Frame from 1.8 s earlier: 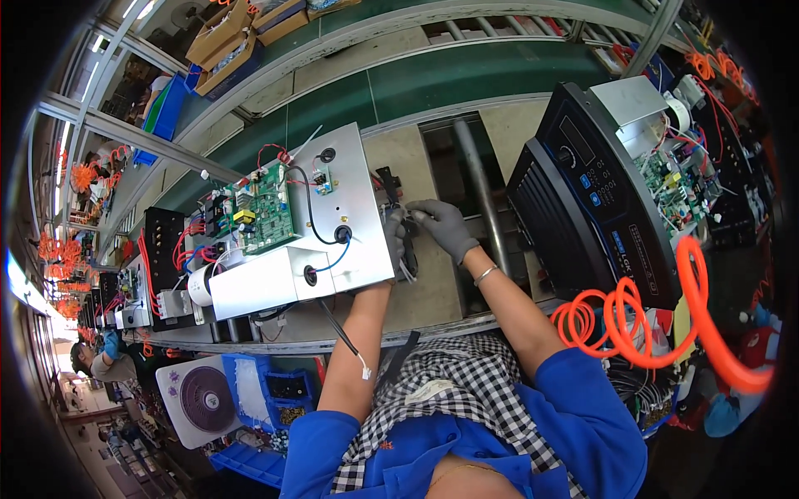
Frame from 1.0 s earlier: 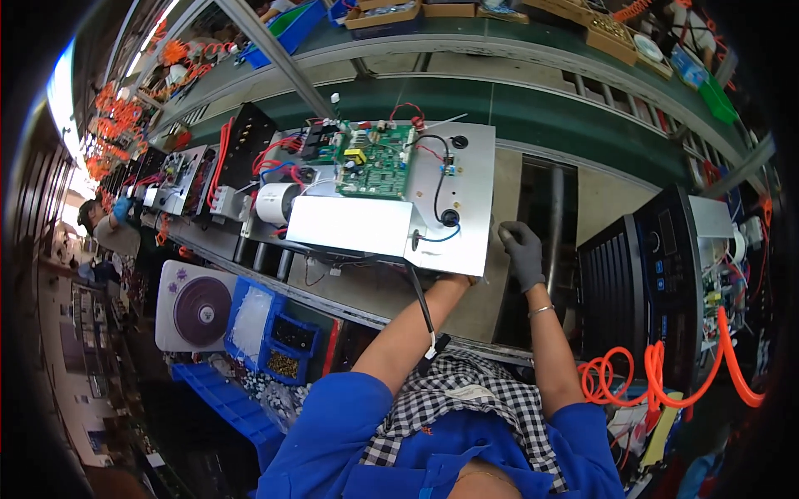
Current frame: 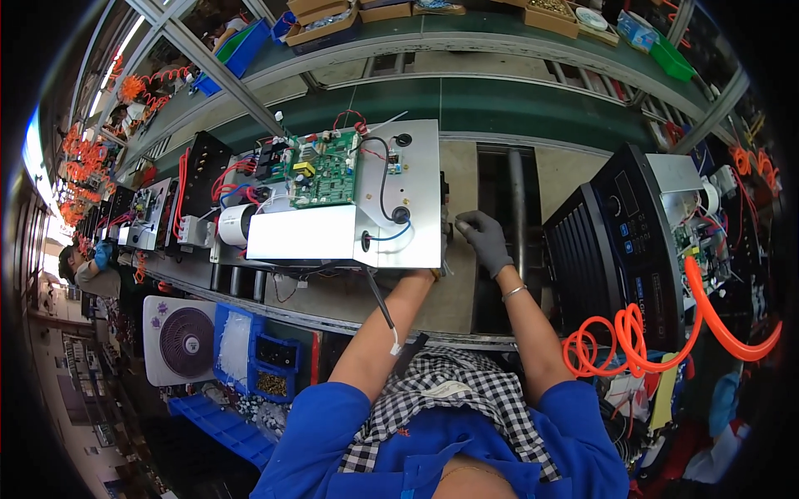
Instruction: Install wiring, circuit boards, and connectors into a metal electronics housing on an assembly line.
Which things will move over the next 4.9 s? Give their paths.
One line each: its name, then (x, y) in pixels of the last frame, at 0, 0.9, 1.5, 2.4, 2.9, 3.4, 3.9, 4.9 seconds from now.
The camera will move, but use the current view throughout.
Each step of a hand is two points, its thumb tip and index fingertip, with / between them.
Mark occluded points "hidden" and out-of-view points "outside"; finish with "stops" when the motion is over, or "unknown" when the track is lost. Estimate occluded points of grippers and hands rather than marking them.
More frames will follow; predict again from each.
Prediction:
metal electronics chassis with circuit boards: (290, 212) (290, 212) (290, 212) (297, 215) (297, 214) (308, 210) (291, 220) (301, 211)
bunch of white cable ties: (446, 266) (456, 269) (480, 251) (228, 267) (230, 250) (237, 257) (233, 267) (270, 293)
twisted red-black wire with white plug: (285, 289) (285, 289) (285, 289) (285, 289) (285, 289) (285, 289) (285, 289) (297, 307)
black cable with white connector: hidden (372, 279) (372, 279) (327, 283) (315, 294) (331, 285) (309, 300) (309, 300)
left hand: (430, 211)/(438, 214) (431, 216)/(443, 214) (444, 207)/(453, 206) (233, 262)/(221, 250) (232, 249)/(230, 244) (237, 254)/(234, 246) (237, 263)/(230, 251) (277, 292)/(289, 298)
right hand: (460, 224)/(459, 220) (464, 226)/(463, 221) (482, 216)/(476, 218) (326, 259)/(327, 278) (347, 285)/(342, 287) (349, 285)/(356, 288) (436, 317)/(452, 313) (288, 302)/(298, 292)

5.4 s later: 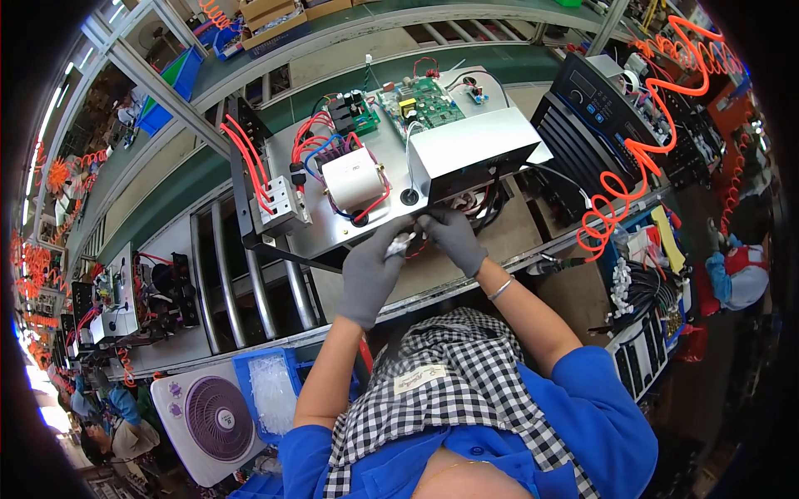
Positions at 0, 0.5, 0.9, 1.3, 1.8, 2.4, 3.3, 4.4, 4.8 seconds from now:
bunch of white cable ties: (396, 247) (349, 248) (335, 240) (398, 164) (381, 92) (402, 104) (427, 275) (439, 252) (439, 252)
twisted red-black wire with white plug: (418, 247) (416, 225) (413, 203) (410, 180) (402, 156) (407, 157) (415, 172) stops
left hand: (404, 250)/(407, 222) (403, 212)/(404, 187) (395, 201)/(397, 189) (397, 168)/(397, 145) (387, 98)/(382, 76) (421, 111)/(410, 82) (436, 272)/(427, 261) (443, 257)/(433, 241) (444, 258)/(434, 242)
right hand: (421, 220)/(415, 224) (413, 219)/(415, 221) (422, 217)/(418, 226) (419, 230)/(408, 238) (448, 157)/(434, 145) (437, 94)/(431, 89) (443, 132)/(440, 133) stops

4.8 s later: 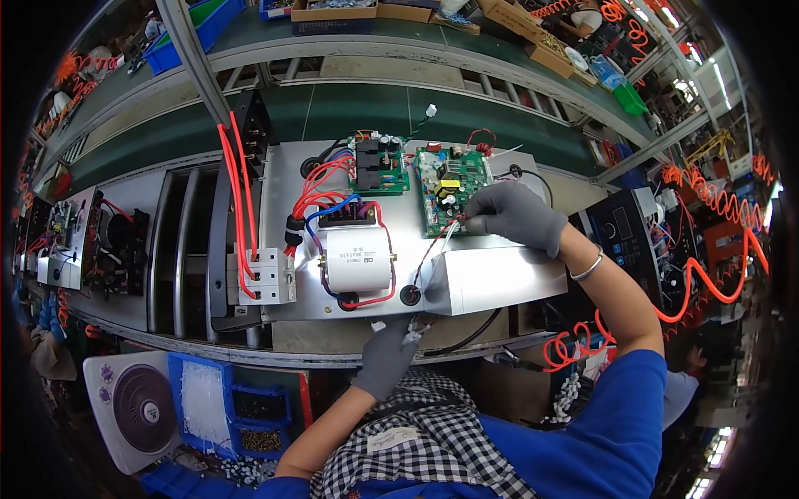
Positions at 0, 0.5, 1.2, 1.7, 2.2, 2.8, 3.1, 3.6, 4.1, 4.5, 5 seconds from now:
bunch of white cable ties: (413, 333) (411, 335) (393, 329) (378, 338) (381, 339) (384, 345) (397, 346) (383, 347) (429, 370) (471, 407) (404, 322)
twisted red-black wire with white plug: hidden hidden hidden (416, 306) (426, 308) (443, 339) (457, 327) (532, 352) (519, 339) hidden hidden
black cable with white connector: (468, 339) (468, 339) (468, 339) (468, 339) (468, 339) (468, 339) (470, 334) (466, 326) (478, 336) (498, 351) (475, 337)
left hand: (416, 341)/(412, 319) (415, 341)/(409, 322) (405, 331)/(402, 316) (388, 340)/(383, 328) (391, 342)/(389, 332) (397, 347)/(398, 336) (411, 347)/(415, 338) (398, 348)/(401, 338) (449, 383)/(442, 376) (469, 408)/(471, 395) (395, 325)/(421, 302)
right hand: (473, 226)/(471, 219) (470, 230)/(471, 221) (433, 342)/(433, 332) (408, 320)/(412, 310) (440, 302)/(430, 298) (443, 343)/(426, 338) (458, 318)/(445, 319) (523, 360)/(503, 350) (515, 350)/(508, 331) (413, 304)/(402, 301) (400, 300)/(396, 294)

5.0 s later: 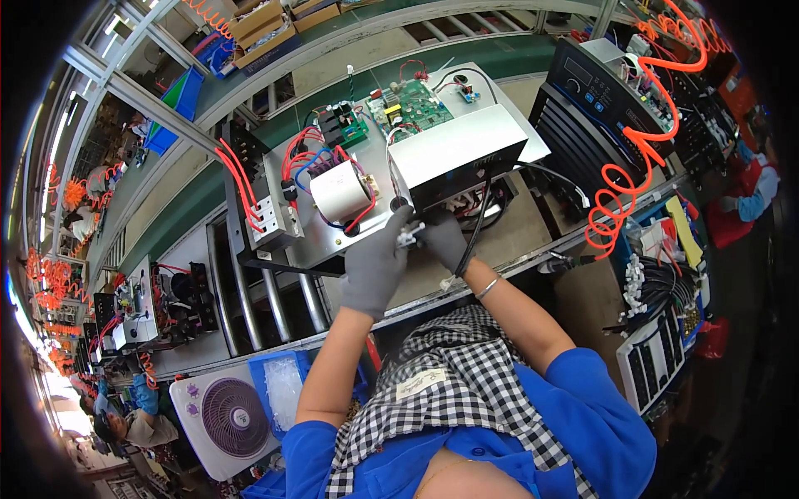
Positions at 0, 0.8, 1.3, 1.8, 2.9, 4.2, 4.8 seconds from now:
bunch of white cable ties: (407, 236) (393, 230) (392, 231) (404, 215) (402, 94) (419, 129) (431, 137)
twisted red-black wire with white plug: hidden hidden hidden (400, 190) (386, 151) hidden hidden
left hand: (401, 242)/(413, 212) (385, 235)/(393, 202) (385, 237)/(392, 202) (402, 220)/(398, 201) (425, 101)/(424, 101) (430, 136)/(412, 135) (433, 144)/(418, 141)
right hand: (411, 228)/(408, 226) (410, 225)/(409, 221) (413, 222)/(408, 213) (423, 224)/(418, 222) (479, 251)/(476, 245) (534, 151)/(529, 145) (533, 120)/(528, 111)

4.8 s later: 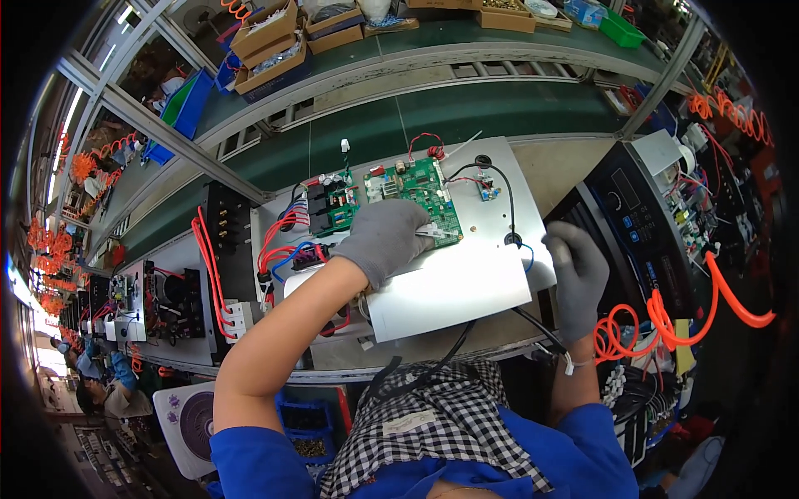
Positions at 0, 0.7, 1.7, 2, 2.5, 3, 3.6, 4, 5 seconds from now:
bunch of white cable ties: (431, 231) (365, 236) (370, 235) (355, 238) (351, 235) (354, 243) (352, 246) (353, 247) (347, 263)
white cable tie: hidden (296, 172) (372, 233) (375, 248) (366, 246) (356, 245) (357, 249) (349, 253) (321, 263)
left hand: (431, 242)/(415, 232) (393, 250)/(373, 212) (384, 249)/(380, 244) (381, 250)/(393, 249) (382, 245)/(394, 244) (382, 242)/(381, 233) (378, 244)/(378, 235) (378, 245)/(377, 238) (361, 253)/(373, 252)
right hand: (552, 243)/(549, 229) (389, 139)/(383, 138) (403, 257)/(390, 230) (404, 245)/(388, 209) (393, 260)/(380, 255) (386, 245)/(385, 226) (378, 258)/(375, 227) (374, 245)/(370, 233) (332, 241)/(334, 236)

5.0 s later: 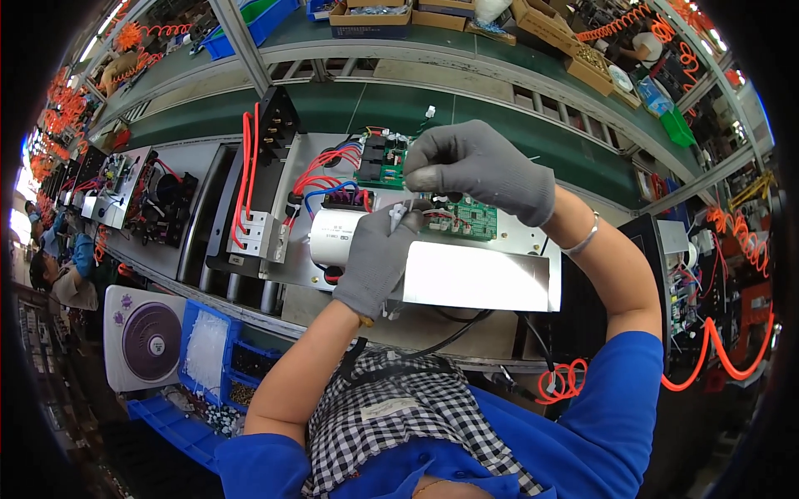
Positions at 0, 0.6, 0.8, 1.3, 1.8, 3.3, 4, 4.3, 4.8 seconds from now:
bunch of white cable ties: (397, 216) (391, 222) (385, 258) (403, 269) (400, 252) (385, 219) (375, 281) (376, 275) (388, 286)
white cable tie: (413, 197) (382, 186) (392, 198) stops
white cable tie: hidden hidden (382, 176) (371, 224) (366, 150) (399, 213) (388, 253) (383, 269) hidden
left hand: (419, 212)/(425, 216) (408, 222)/(411, 221) (397, 253)/(399, 236) (402, 274)/(386, 228) (404, 250)/(394, 224) (401, 220)/(405, 220) (389, 272)/(395, 254) (387, 267)/(396, 255) (392, 283)/(393, 261)
right hand: (416, 184)/(414, 181) (392, 197)/(390, 196) (396, 129)/(391, 134) (368, 203)/(378, 193) (372, 152)/(382, 138) (417, 233)/(410, 219) (392, 296)/(384, 285) (394, 285)/(385, 263) (387, 282)/(380, 270)

